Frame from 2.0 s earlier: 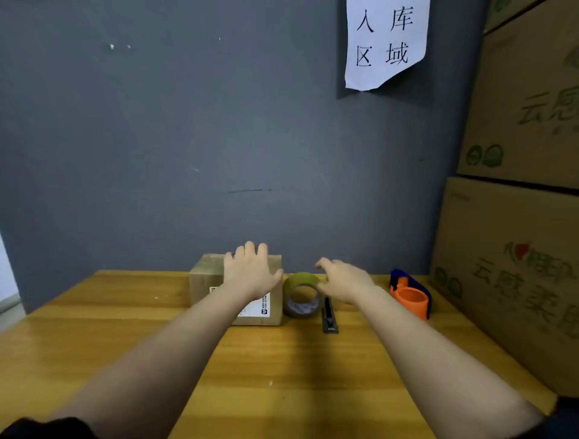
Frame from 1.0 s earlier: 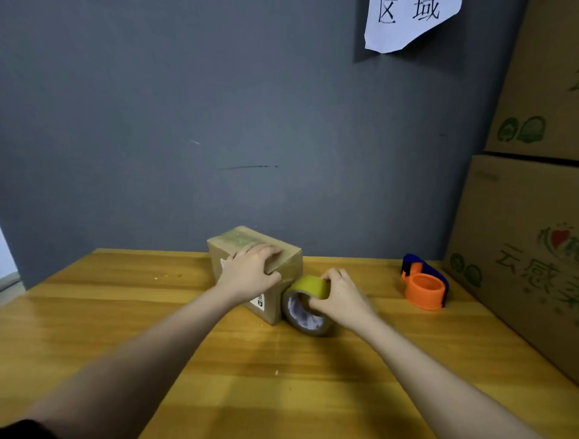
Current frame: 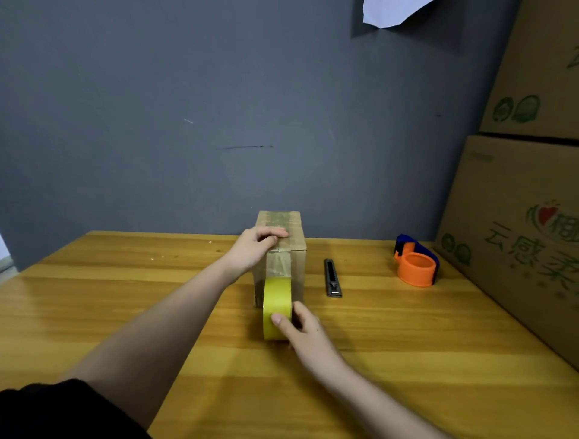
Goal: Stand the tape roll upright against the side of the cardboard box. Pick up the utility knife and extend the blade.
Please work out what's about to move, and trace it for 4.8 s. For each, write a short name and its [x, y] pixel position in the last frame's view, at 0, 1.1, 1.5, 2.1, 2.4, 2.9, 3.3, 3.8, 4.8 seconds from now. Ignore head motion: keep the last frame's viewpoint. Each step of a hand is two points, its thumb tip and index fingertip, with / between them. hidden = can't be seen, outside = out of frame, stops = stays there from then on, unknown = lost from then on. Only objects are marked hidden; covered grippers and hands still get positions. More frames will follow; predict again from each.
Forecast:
black utility knife: [332, 277] [336, 277] [352, 296] [362, 303] [365, 309] [368, 309] [371, 310] [370, 316] [320, 285]
left hand: [276, 239]/[291, 236] [329, 269]/[342, 272] [342, 284]/[346, 285] [354, 295]/[361, 295] [348, 295]/[360, 292] [356, 297]/[371, 300] [355, 295]/[368, 289] [353, 297]/[371, 296] [282, 284]/[263, 238]
right hand: [271, 313]/[269, 312] [349, 271]/[339, 272] [349, 291]/[349, 297] [361, 321]/[349, 308] [364, 312]/[355, 316] [363, 311]/[356, 315] [365, 305]/[368, 326] [363, 310]/[354, 313] [319, 279]/[314, 283]

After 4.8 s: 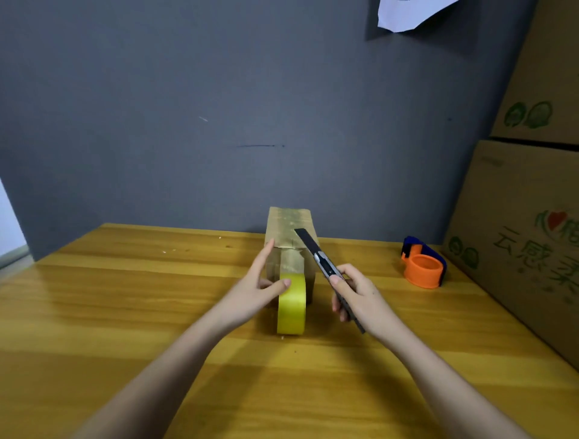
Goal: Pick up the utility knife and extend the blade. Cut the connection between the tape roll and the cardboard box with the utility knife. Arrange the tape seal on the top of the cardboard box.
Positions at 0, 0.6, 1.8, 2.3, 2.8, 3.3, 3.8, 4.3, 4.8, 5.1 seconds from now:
yellowish tape roll: [291, 304] [291, 304] [296, 309] [365, 311] [379, 306] [381, 306] [377, 309] stops
black utility knife: [331, 279] [324, 275] [365, 283] [416, 311] [424, 316] [416, 300] [435, 336] stops
left hand: [293, 278]/[276, 233] [297, 283]/[272, 233] [302, 301]/[284, 247] [379, 323]/[394, 277] [395, 342]/[397, 304] [398, 337]/[394, 323] [315, 269]/[321, 249] [277, 255]/[294, 235] [278, 254]/[298, 236] [284, 262]/[305, 244]
right hand: [329, 275]/[324, 279] [329, 282]/[334, 272] [367, 287]/[372, 283] [415, 320]/[419, 306] [415, 329]/[425, 318] [412, 342]/[417, 327] [375, 284]/[373, 281] [292, 256]/[285, 266] [299, 266]/[291, 269] [312, 269]/[305, 279]

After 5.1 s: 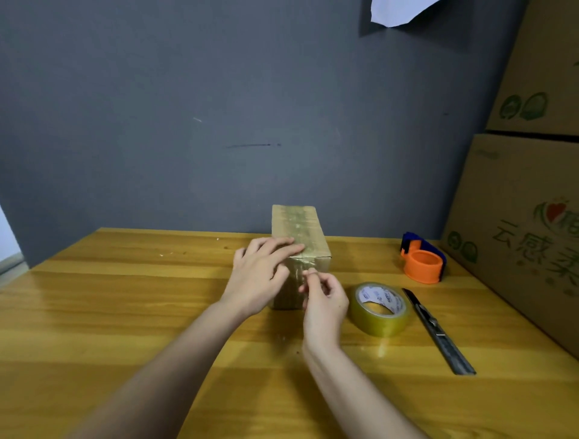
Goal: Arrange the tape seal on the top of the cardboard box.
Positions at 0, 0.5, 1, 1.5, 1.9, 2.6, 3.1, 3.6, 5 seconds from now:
small cardboard box: [301, 256] [301, 256] [301, 256] [301, 256] [300, 253] [307, 267] stops
left hand: [283, 262]/[304, 243] [288, 242]/[302, 239] [296, 253]/[301, 239] [292, 276]/[299, 237] [307, 255]/[300, 236] [310, 275]/[296, 240] [305, 281]/[286, 241] [302, 276]/[285, 242] [297, 282]/[285, 242]
right hand: [311, 268]/[305, 279] [303, 270]/[293, 281] [300, 268]/[290, 279] [318, 249]/[326, 248] [308, 251]/[311, 232] [315, 277]/[323, 247] [312, 272]/[325, 248] [306, 272]/[326, 248] [301, 276]/[329, 246]

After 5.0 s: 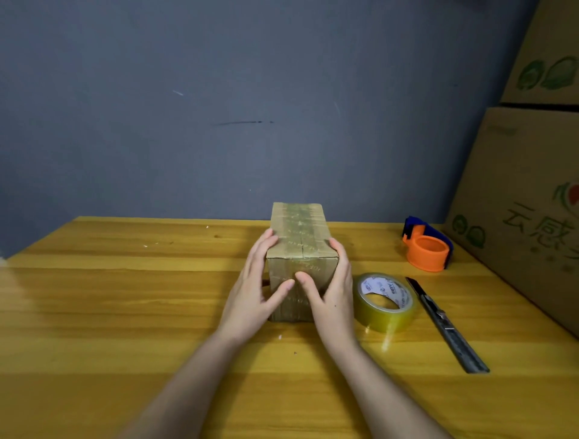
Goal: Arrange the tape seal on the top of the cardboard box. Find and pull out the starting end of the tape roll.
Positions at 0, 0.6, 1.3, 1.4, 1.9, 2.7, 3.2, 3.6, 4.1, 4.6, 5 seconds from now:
small cardboard box: [301, 260] [295, 257] [286, 256] stops
yellowish tape roll: [385, 302] [385, 302] [385, 302] [385, 302] [388, 301] [375, 282] stops
left hand: [294, 278]/[280, 233] [308, 306]/[267, 251] [284, 317]/[242, 272] [279, 309]/[242, 268] [404, 340]/[393, 316] [371, 284]/[395, 275] [360, 270]/[386, 288] [364, 277]/[388, 276] [366, 278]/[392, 279] [366, 276]/[393, 277] [368, 274]/[395, 284]
right hand: [298, 271]/[330, 237] [296, 294]/[323, 259] [303, 295]/[330, 268] [313, 301]/[330, 269] [439, 274]/[422, 268] [371, 295]/[389, 249] [368, 299]/[397, 247] stops

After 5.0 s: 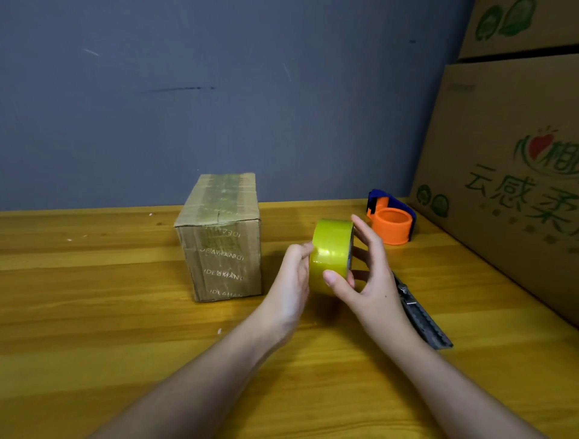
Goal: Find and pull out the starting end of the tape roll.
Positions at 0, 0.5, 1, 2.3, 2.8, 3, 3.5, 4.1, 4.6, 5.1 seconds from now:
yellowish tape roll: [331, 256] [334, 255] [333, 254] [320, 264] [319, 262] [319, 262] [318, 259] [315, 260] [317, 262] [335, 273]
left hand: [315, 249]/[348, 258] [323, 265]/[347, 249] [316, 253]/[341, 247] [340, 288]/[324, 268] [342, 289]/[324, 264] [340, 290]/[327, 260] [333, 292]/[323, 269] [331, 293]/[320, 267] [339, 286]/[324, 259] [353, 282]/[347, 271]
right hand: [319, 274]/[351, 215] [324, 272]/[353, 214] [322, 272]/[352, 213] [322, 265]/[326, 266] [321, 265]/[322, 255] [322, 266]/[327, 265] [333, 261]/[332, 252] [329, 263]/[332, 262] [329, 262]/[330, 254] [355, 245]/[357, 250]

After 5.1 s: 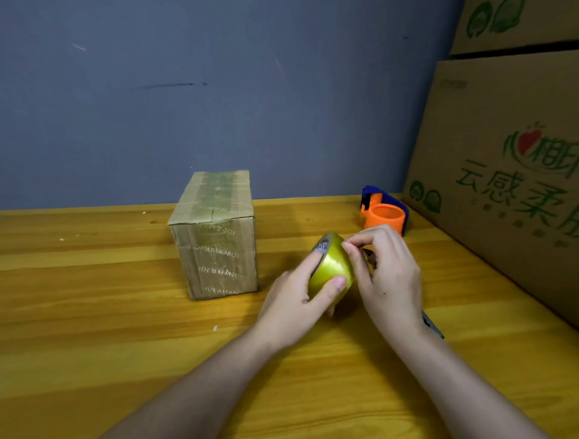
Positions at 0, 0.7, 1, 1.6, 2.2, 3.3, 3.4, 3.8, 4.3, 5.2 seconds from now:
yellowish tape roll: [329, 269] [327, 268] [327, 289] [334, 278] [320, 289] [323, 288] [325, 285] [330, 286] [330, 288] [332, 299]
left hand: [347, 278]/[341, 267] [346, 277]/[337, 270] [339, 273]/[335, 284] [349, 262]/[336, 276] [331, 236]/[331, 254] [325, 176]/[326, 178] [325, 172]/[328, 174] [332, 166]/[330, 176] [328, 164]/[328, 180] [319, 167]/[320, 192]
right hand: [348, 241]/[351, 246] [351, 227]/[355, 231] [348, 218]/[353, 219] [351, 205]/[356, 201] [327, 159]/[335, 164] [343, 163]/[351, 145] [347, 178]/[353, 164] [357, 182]/[349, 191] [350, 196]/[352, 192] [351, 199]/[347, 188]

